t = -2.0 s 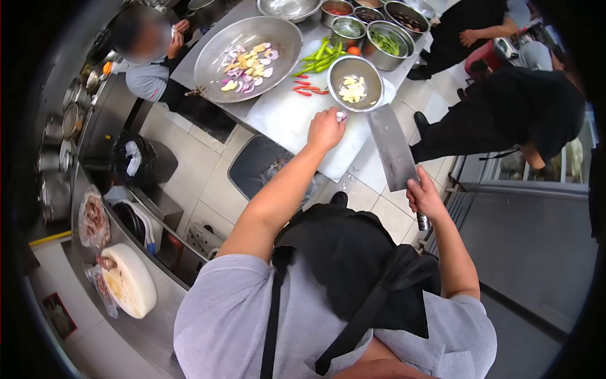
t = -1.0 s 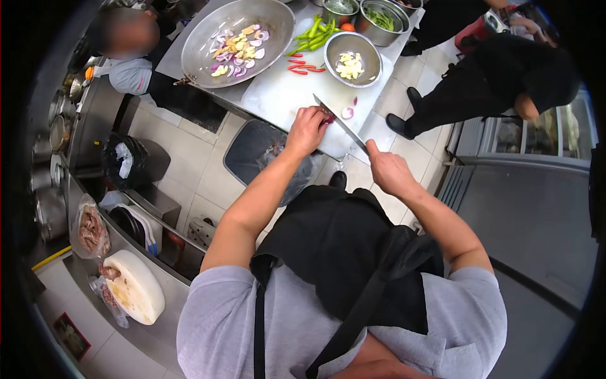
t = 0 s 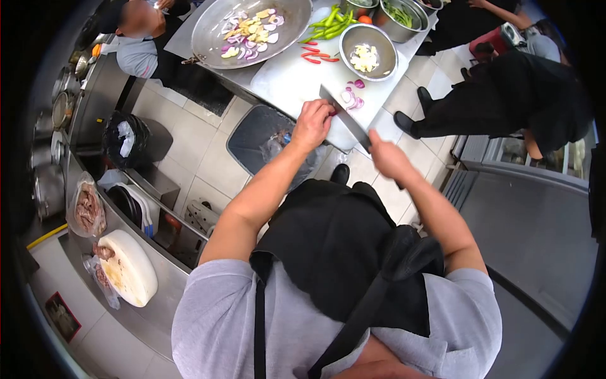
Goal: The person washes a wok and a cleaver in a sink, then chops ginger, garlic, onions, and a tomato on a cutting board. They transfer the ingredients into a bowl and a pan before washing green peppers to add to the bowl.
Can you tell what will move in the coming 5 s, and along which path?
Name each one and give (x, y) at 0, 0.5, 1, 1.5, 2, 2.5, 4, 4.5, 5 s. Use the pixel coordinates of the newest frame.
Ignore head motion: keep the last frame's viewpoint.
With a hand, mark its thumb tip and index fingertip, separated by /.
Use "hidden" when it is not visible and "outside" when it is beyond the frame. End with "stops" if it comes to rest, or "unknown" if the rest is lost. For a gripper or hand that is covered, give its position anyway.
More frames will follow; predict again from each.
steel cleaver: (350, 124) (358, 120) (362, 121) (390, 139) (360, 139) (404, 98) (364, 128) (352, 123) (348, 121)
red onion: (337, 107) (347, 98) (349, 98) (348, 98) (357, 92) (384, 42) (364, 64) stops
tomato: (365, 20) (365, 20) (365, 20) (365, 20) (365, 20) (365, 20) (219, 177) (225, 344) (219, 356)
chrome faucet handle: hidden hidden hidden hidden hidden hidden hidden outside (212, 367)
left hand: (329, 119)/(333, 111) (334, 113)/(338, 106) (333, 110)/(336, 108) (340, 109)/(341, 99) (369, 104)/(363, 85) (391, 44)/(385, 34) (220, 182)/(214, 166) (217, 341)/(222, 341) (215, 356)/(212, 359)
right hand: (377, 151)/(375, 141) (384, 148)/(384, 140) (381, 146)/(385, 139) (400, 159)/(396, 152) (360, 149)/(360, 143) (405, 120)/(403, 113) (390, 147)/(383, 138) (370, 142)/(367, 137) (354, 137)/(355, 135)

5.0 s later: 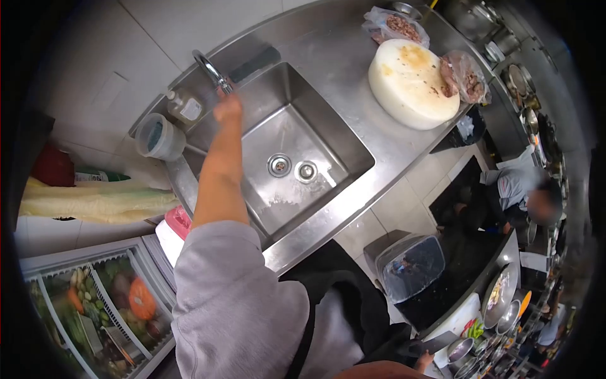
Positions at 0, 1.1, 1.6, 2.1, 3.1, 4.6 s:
steel cleaver: (437, 343) (434, 345) (433, 345) (434, 351) (435, 363) (440, 359)
tomato: (225, 104) (257, 118) hidden hidden (444, 343) (443, 345)
left hand: (233, 102)/(228, 92) (250, 105)/(251, 106) (254, 94)/(252, 88) unknown

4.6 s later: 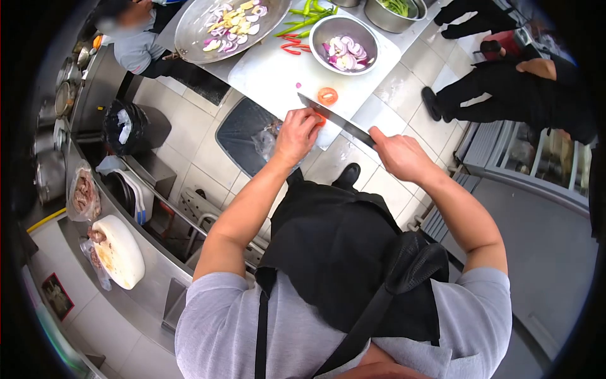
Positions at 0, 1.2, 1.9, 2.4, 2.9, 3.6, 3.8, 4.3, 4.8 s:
steel cleaver: (343, 124) (376, 118) (359, 129) (337, 136) (326, 133) (364, 130) (343, 139) (416, 105) (404, 146)
tomato: (321, 114) (323, 107) (308, 111) (314, 117) (311, 113) (338, 88) (328, 97) (346, 40) (346, 40)
left hand: (317, 129)/(319, 120) (321, 119)/(319, 102) (305, 108)/(295, 101) (306, 125)/(308, 116) (304, 127)/(305, 121) (347, 106)/(345, 87) (341, 111)/(339, 97) (337, 10)/(341, 1) (312, 16)/(314, 10)
right hand: (384, 147)/(379, 139) (393, 151)/(399, 144) (377, 158)/(381, 152) (366, 171)/(361, 159) (355, 166)/(351, 156) (365, 156)/(365, 145) (348, 162)/(346, 150) (421, 137)/(418, 126) (413, 178)/(413, 170)

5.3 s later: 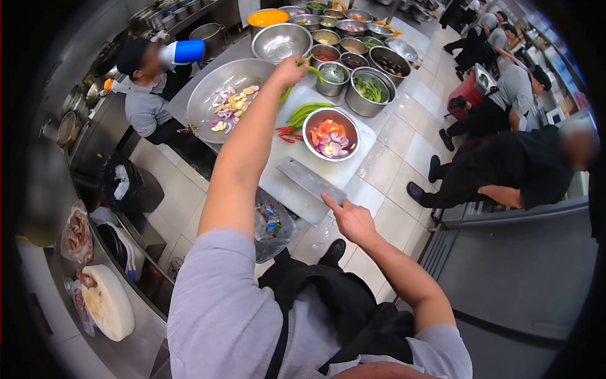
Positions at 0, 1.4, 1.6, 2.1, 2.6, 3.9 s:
bunch of green peppers: (308, 65) (320, 90) (355, 78) (338, 94) (332, 62) outside
long green pepper: hidden (326, 128) (332, 117) (331, 104) (181, 249) outside
left hand: (307, 68)/(306, 66) (290, 171)/(286, 163) (325, 131)/(320, 125) (333, 120)/(329, 117) (195, 242)/(194, 236) outside
right hand: (342, 217)/(328, 197) (318, 99)/(316, 91) (346, 85)/(347, 91) (336, 101)/(338, 105) (343, 69)/(335, 61) outside

